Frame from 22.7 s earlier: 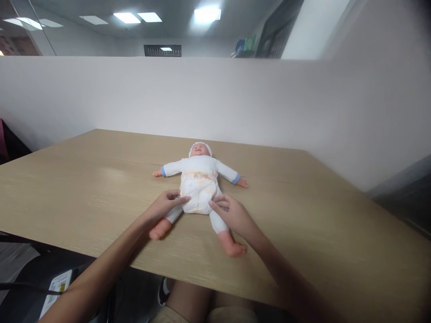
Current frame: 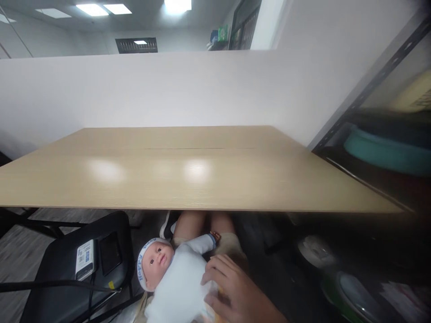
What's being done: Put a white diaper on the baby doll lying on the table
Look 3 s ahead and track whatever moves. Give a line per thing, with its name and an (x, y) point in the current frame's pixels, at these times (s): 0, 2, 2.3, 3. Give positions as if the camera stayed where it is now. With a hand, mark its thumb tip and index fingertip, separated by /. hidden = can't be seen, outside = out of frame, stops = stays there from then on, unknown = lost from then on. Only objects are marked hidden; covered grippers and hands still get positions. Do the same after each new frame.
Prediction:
baby doll in white outfit: (189, 289) (180, 292) (173, 295) (170, 293)
white diaper with orange print: (217, 305) (224, 293) (226, 297) (221, 284)
left hand: (213, 277)/(214, 270) outside/(229, 300) outside/(214, 302) outside/(203, 302)
right hand: (209, 300)/(204, 290) (235, 306)/(234, 304) (229, 285)/(231, 291) (204, 228)/(208, 233)

